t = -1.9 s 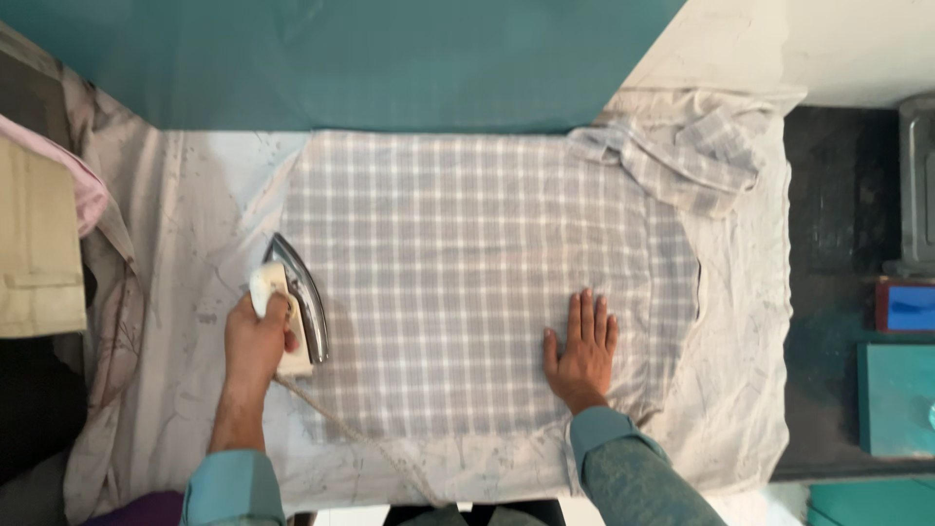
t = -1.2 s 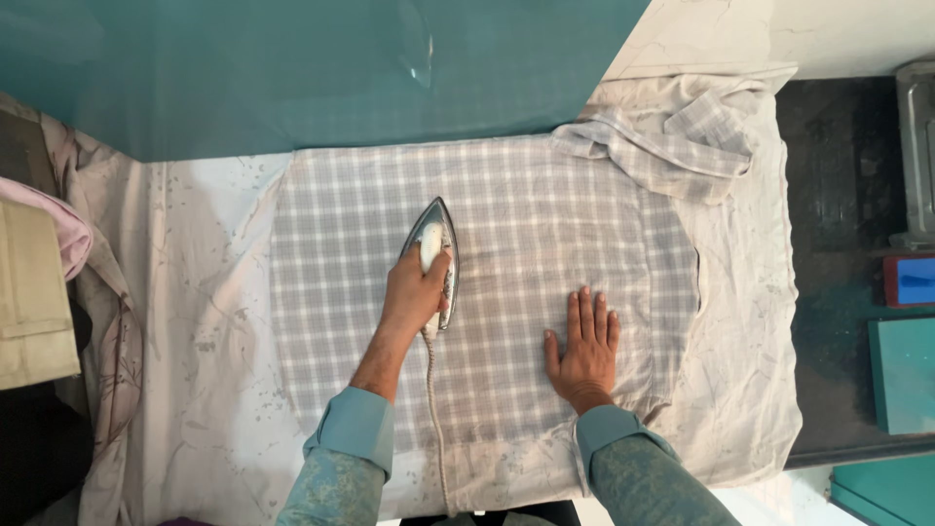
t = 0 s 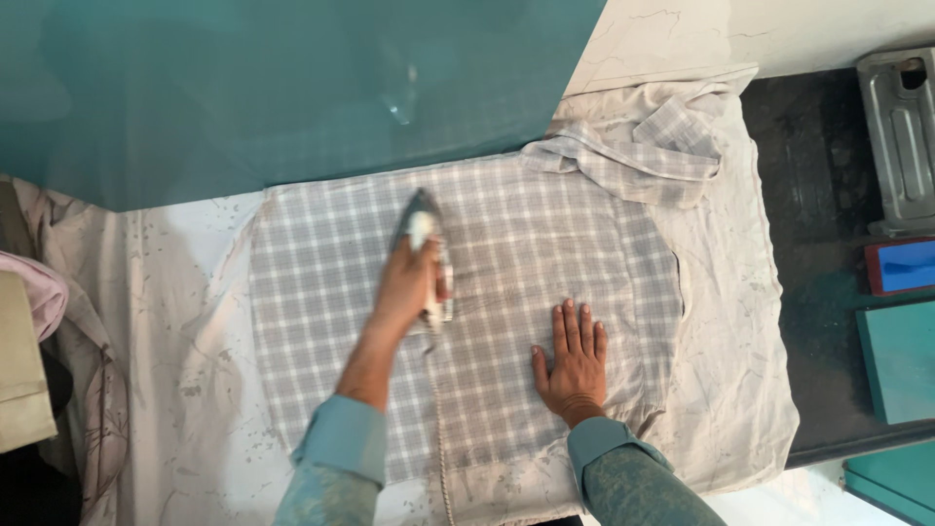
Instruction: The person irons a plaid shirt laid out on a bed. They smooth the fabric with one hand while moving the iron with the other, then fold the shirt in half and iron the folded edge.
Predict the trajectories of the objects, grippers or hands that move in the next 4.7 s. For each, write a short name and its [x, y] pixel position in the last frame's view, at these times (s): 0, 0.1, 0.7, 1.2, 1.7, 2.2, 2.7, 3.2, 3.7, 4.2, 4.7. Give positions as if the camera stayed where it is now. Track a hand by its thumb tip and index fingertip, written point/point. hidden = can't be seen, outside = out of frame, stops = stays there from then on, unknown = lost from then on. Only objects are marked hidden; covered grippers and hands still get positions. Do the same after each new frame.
white and chrome clothes iron: [425, 257] [467, 250] [481, 254] [513, 253] [556, 245] [574, 239] [581, 219] [578, 202] [586, 195] [606, 217] [535, 218]
left hand: [433, 238]/[432, 231] [479, 237]/[470, 234] [501, 277]/[504, 255] [543, 268]/[545, 247] [587, 259]/[582, 238] [605, 253]/[601, 231] [619, 233]/[610, 216] [615, 200]/[602, 174] [626, 197]/[618, 179] [639, 232]/[637, 213] [558, 229]/[560, 210]

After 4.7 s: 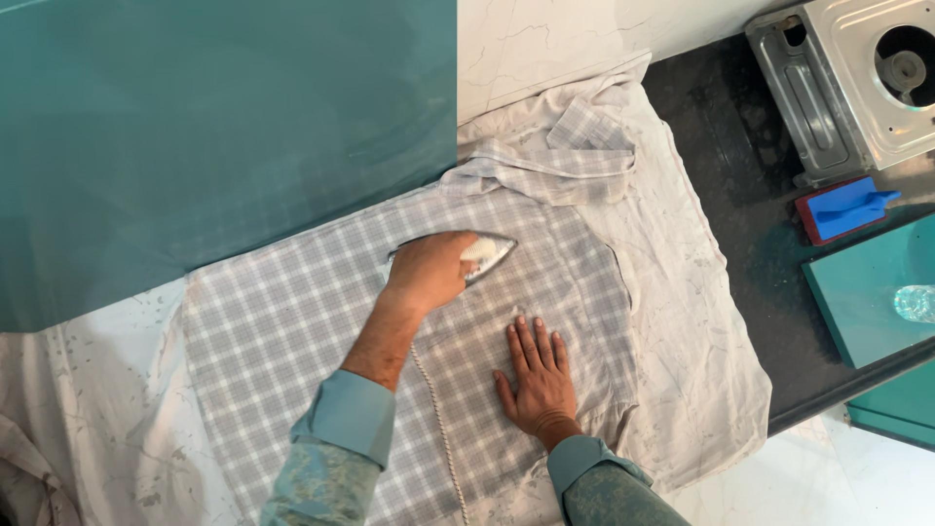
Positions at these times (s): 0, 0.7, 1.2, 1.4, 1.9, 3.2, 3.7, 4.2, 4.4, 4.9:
white and chrome clothes iron: [453, 260] [411, 275] [400, 253] [412, 296] [429, 299] [504, 262] [510, 244] [493, 223] [480, 224] [447, 277]
left hand: [477, 265]/[476, 246] [431, 283]/[430, 260] [419, 251]/[411, 232] [426, 310]/[433, 288] [447, 316]/[449, 297] [535, 266]/[527, 249] [544, 242]/[533, 230] [528, 204]/[511, 197] [511, 210]/[494, 198] [462, 264]/[453, 274]

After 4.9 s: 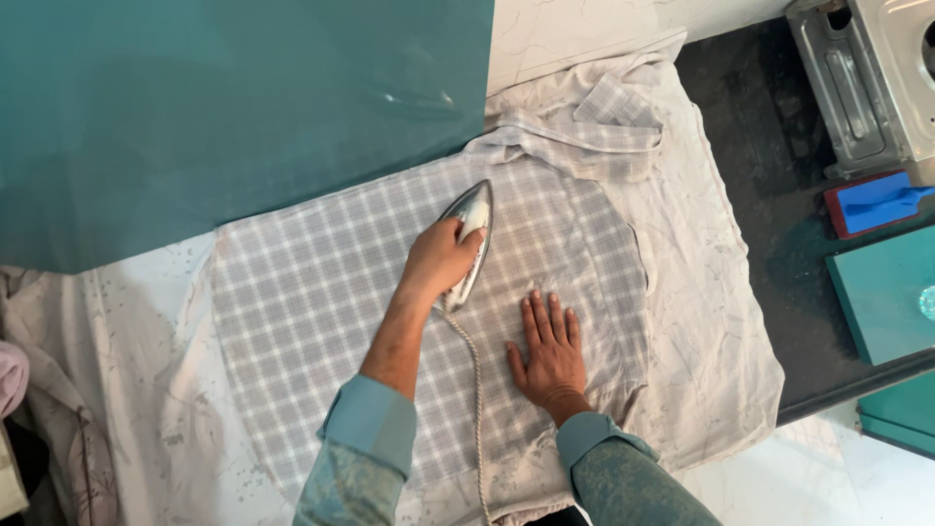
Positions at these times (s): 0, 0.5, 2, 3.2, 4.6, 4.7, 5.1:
white and chrome clothes iron: [465, 244] [479, 407] [663, 490] [557, 367] [624, 373] [621, 374] [597, 407]
left hand: [481, 232]/[471, 242] [497, 412]/[495, 407] outside [427, 402]/[417, 371] stops
right hand: [509, 342]/[528, 297] [516, 352]/[529, 305] [787, 480]/[733, 470] [579, 352]/[567, 358] [659, 363]/[653, 363] [652, 364]/[647, 364] [614, 394]/[600, 403]

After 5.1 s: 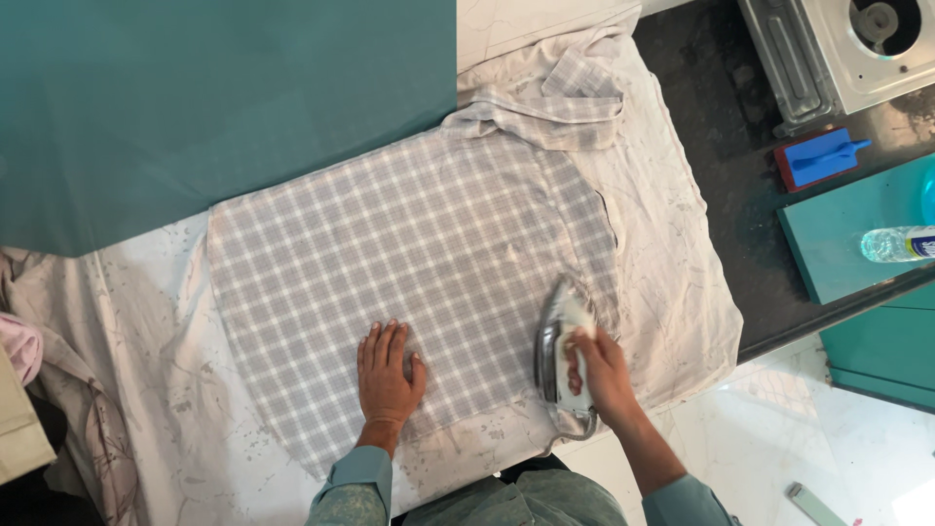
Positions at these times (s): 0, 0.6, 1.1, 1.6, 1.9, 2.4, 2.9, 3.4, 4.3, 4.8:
white and chrome clothes iron: [565, 348] [536, 322] [487, 343] [463, 353] [463, 353] [463, 353] [441, 357] [340, 407] [455, 343] [473, 345]
left hand: [413, 356]/[403, 327] [414, 358]/[402, 328] [410, 357]/[401, 326] [405, 359]/[396, 327] [403, 356]/[395, 326] [417, 344]/[403, 329] [443, 348]/[444, 352] [322, 407]/[328, 404] [454, 332]/[456, 343] [409, 339]/[401, 333]
right hand: [579, 334]/[568, 345] [543, 305]/[540, 326] [487, 333]/[490, 352] [504, 311]/[508, 310] [505, 317]/[519, 279] stops

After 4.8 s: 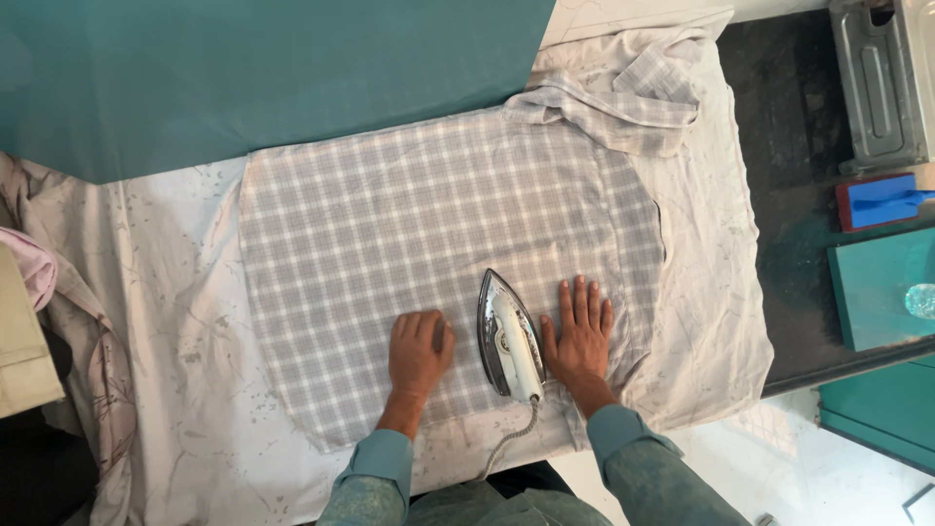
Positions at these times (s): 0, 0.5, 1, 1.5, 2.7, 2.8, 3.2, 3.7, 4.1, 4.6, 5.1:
white and chrome clothes iron: [508, 336] [503, 330] [746, 406] [734, 354] [683, 233] stops
grey and white plaid shirt: [456, 270] [456, 270] [456, 270] [456, 270] [461, 255] [458, 253] [453, 248] [451, 282] [452, 293] [457, 285] [448, 266]
left hand: [447, 320]/[440, 312] [449, 322]/[443, 318] [448, 322]/[441, 317] [448, 320]/[442, 315] [278, 162]/[271, 142] [276, 162]/[269, 143] [261, 157]/[253, 135] [275, 297]/[283, 290] [298, 279]/[297, 261] [300, 238]/[290, 217] [248, 231]/[244, 230]
right hand: [545, 314]/[566, 279] [496, 347]/[517, 318] [801, 404]/[768, 406] [769, 343]/[749, 346] [672, 79]/[680, 65] [684, 58]/[691, 49] [729, 60]/[723, 68] [736, 338]/[741, 344] [626, 218]/[634, 219] [627, 163]/[637, 148] [621, 147]/[624, 143]

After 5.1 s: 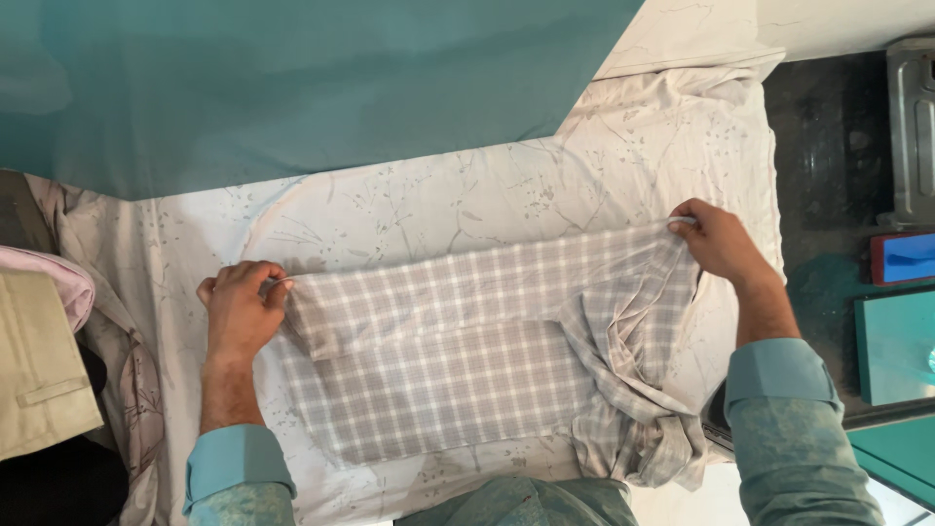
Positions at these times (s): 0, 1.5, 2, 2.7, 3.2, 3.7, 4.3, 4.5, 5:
grey and white plaid shirt: [485, 333] [482, 276] [482, 276] [482, 276] [493, 280] [490, 271] stops
left hand: [288, 284]/[284, 281] [357, 286]/[323, 255] [338, 303]/[305, 277] [323, 236]/[297, 208] [281, 205]/[277, 209] [475, 237]/[464, 200] [355, 221]/[319, 192] [387, 241]/[354, 207] [395, 248]/[372, 215]
right hand: [674, 226]/[677, 219] [680, 237]/[692, 226] [655, 282]/[654, 288] [698, 216]/[714, 200] [670, 177]/[665, 168] [595, 196]/[601, 157] [594, 204]/[625, 160] [771, 294]/[786, 273] [770, 410]/[766, 412]

